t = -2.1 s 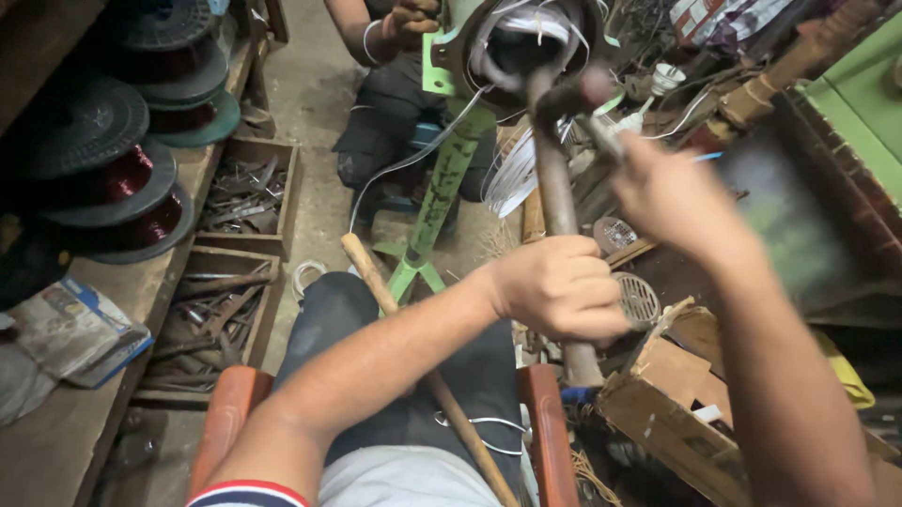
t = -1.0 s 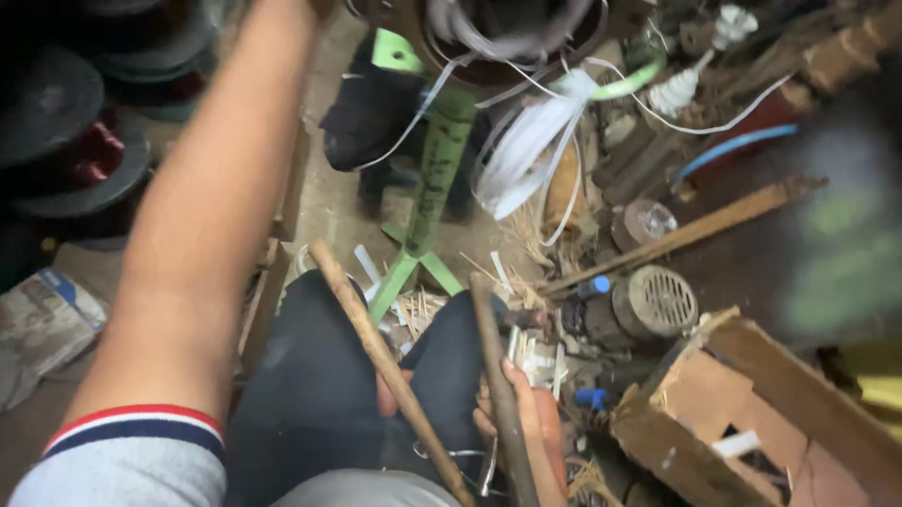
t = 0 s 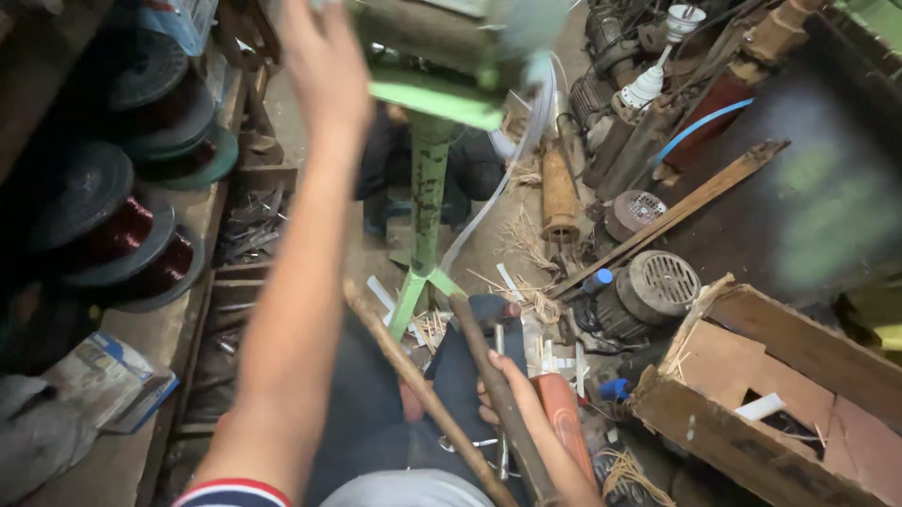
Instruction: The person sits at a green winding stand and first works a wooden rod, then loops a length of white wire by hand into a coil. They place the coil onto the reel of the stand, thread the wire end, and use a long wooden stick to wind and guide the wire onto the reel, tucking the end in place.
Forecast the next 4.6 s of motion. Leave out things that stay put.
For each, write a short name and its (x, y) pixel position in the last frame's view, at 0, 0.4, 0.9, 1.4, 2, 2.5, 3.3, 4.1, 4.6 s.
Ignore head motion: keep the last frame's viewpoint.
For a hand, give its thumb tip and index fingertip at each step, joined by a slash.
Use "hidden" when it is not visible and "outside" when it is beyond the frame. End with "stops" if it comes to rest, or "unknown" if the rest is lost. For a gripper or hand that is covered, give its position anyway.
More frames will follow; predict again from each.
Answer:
small metal hammer: (502, 394) (498, 405) (611, 287) hidden hidden hidden (463, 73) (456, 245) (411, 336)
thick dark wooden rod: (500, 399) (504, 437) (404, 335) (284, 228) (347, 225) (301, 241) (349, 254) (440, 454) (386, 447)
right hand: (495, 354)/(484, 382) (504, 357)/(487, 371) (608, 355)/(589, 312) (722, 111)/(787, 25) (637, 67)/(642, 17) (639, 49)/(639, 2) (537, 168)/(537, 115) (486, 314)/(466, 262) (388, 425)/(371, 412)

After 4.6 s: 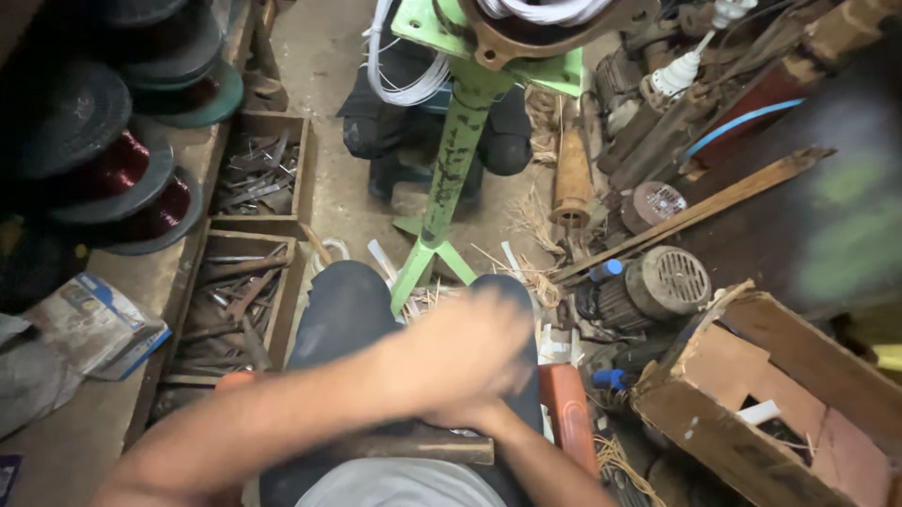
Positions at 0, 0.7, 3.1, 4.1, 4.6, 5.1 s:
small metal hammer: (444, 321) (381, 392) stops
motor stator with white windings: (543, 20) (538, 13) hidden hidden hidden (541, 45)
left hand: (508, 376)/(506, 328) (550, 43)/outside unknown
right hand: (398, 402)/(381, 387) (410, 373)/(406, 361) (425, 376)/(417, 364) (423, 376)/(421, 365) (424, 379)/(422, 365) (420, 384)/(420, 369)

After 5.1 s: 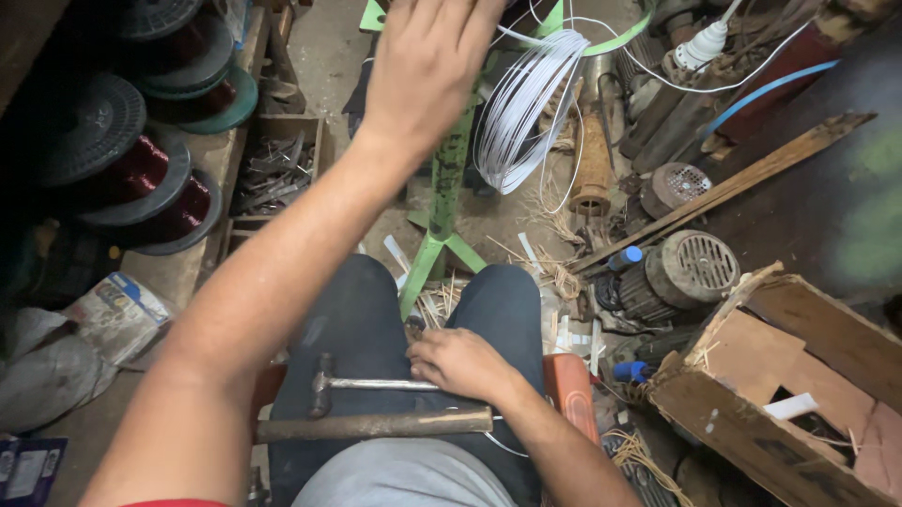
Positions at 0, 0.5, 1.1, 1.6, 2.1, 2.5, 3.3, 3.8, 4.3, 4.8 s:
left hand: (487, 57)/outside (496, 73)/(503, 10) (446, 184)/(459, 149) (315, 269)/(313, 260) (330, 277)/(322, 266) (331, 278)/(322, 261) (335, 281)/(326, 265) (334, 280)/(327, 266) (334, 278)/(326, 250) (334, 277)/(326, 262)
right hand: (414, 372)/(414, 358) (411, 374)/(410, 358) (434, 346)/(430, 331) (519, 266)/(522, 262) (500, 282)/(503, 274) (494, 284)/(495, 275) (495, 284)/(508, 287) (501, 274)/(506, 294) stops

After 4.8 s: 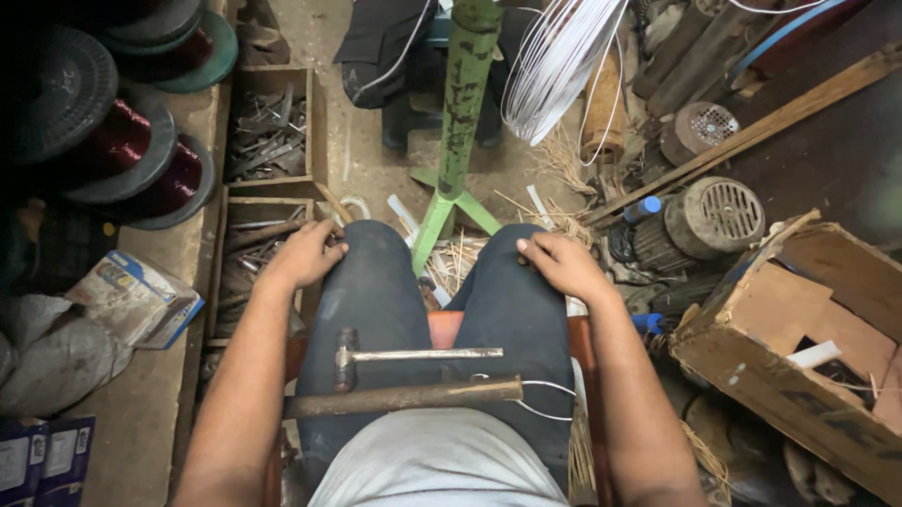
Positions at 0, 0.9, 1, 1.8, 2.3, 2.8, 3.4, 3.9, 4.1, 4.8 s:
coil of white wire: (560, 65) (560, 65) (560, 65) (699, 42) (505, 219) (520, 203) (422, 234) (414, 251) (414, 250) (410, 223)
left hand: (345, 248)/(335, 231) (350, 246)/(342, 230) (375, 224)/(369, 200) outside (502, 118)/(527, 148) (400, 279)/(438, 243) (226, 270)/(302, 313) (241, 260)/(327, 292) (272, 327)/(344, 291) (274, 326)/(325, 91)
right hand: (521, 244)/(529, 260) (521, 244)/(529, 259) (518, 243)/(529, 254) (539, 227)/(550, 236) (636, 239)/(583, 226) (638, 243)/(610, 223) (405, 230)/(388, 201) (375, 206)/(331, 164) (413, 194)/(390, 157) (412, 369)/(480, 166)

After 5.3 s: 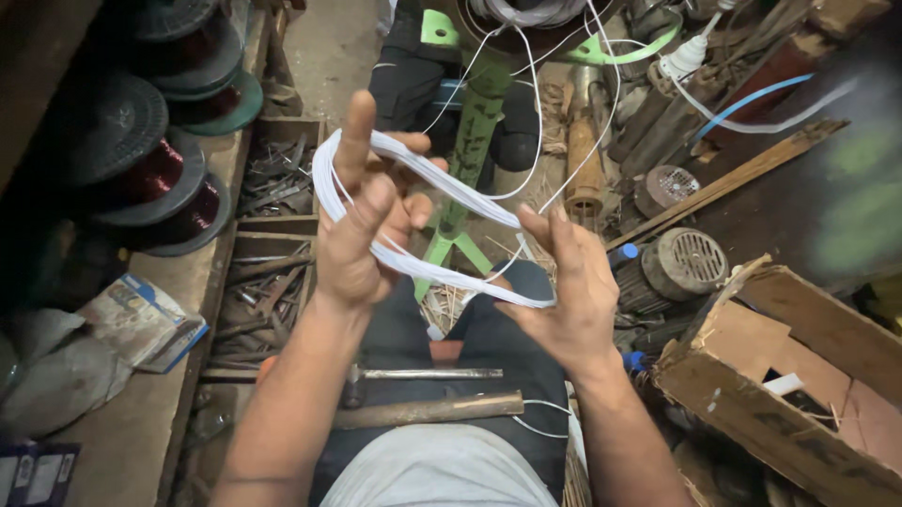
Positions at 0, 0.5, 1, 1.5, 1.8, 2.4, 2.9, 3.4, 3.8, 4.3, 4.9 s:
coil of white wire: (434, 218) (460, 213) (438, 202) (434, 189) (460, 211) (482, 212) (473, 208) (491, 215) (517, 216) (530, 208) (509, 201)
left hand: (378, 185)/(375, 96) (349, 193)/(382, 102) (332, 206)/(336, 110) (360, 138)/(381, 74) (393, 134)/(444, 79) (437, 110)/(492, 76) (415, 131)/(476, 141) (445, 131)/(496, 80) (464, 161)/(486, 187) (485, 192)/(509, 193) (477, 134)/(512, 81)
right hand: (477, 286)/(549, 198) (454, 302)/(472, 283) (575, 174)/(582, 141) (504, 235)/(498, 184) (535, 192)/(527, 144) (534, 218)/(537, 156) (551, 157)/(561, 148) (546, 213)/(545, 165) (591, 214)/(574, 148) (600, 210)/(592, 144) (537, 220)/(559, 158)

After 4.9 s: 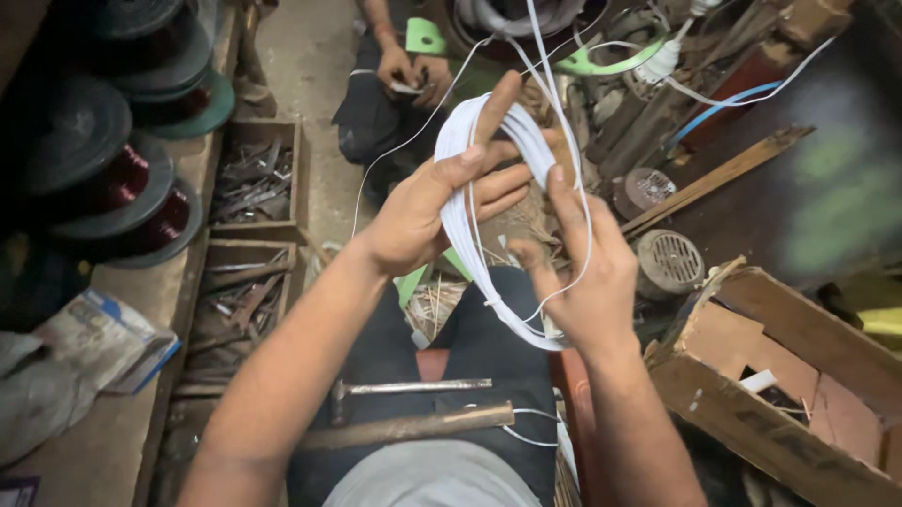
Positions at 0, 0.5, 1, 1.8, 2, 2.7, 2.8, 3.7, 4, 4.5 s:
coil of white wire: (505, 218) (528, 193) (528, 179) (524, 195) (525, 194) (532, 184) (531, 176) (542, 139) (531, 136) (523, 127)
left hand: (474, 152)/(506, 95) (501, 80)/(546, 45) (502, 69)/(550, 43) (497, 109)/(523, 139) (501, 118)/(524, 136) (457, 191)/(462, 98) (452, 208)/(506, 137) (492, 101)/(503, 50) (484, 86)/(491, 45) (493, 42)/(497, 27)
right hand: (532, 236)/(556, 175) (569, 204)/(579, 152) (571, 179)/(581, 114) (572, 183)/(560, 123) (580, 179)/(571, 121) (584, 173)/(583, 105) (583, 166)/(589, 103) (594, 96)/(596, 31) (584, 90)/(584, 21) (581, 54)/(571, 6)

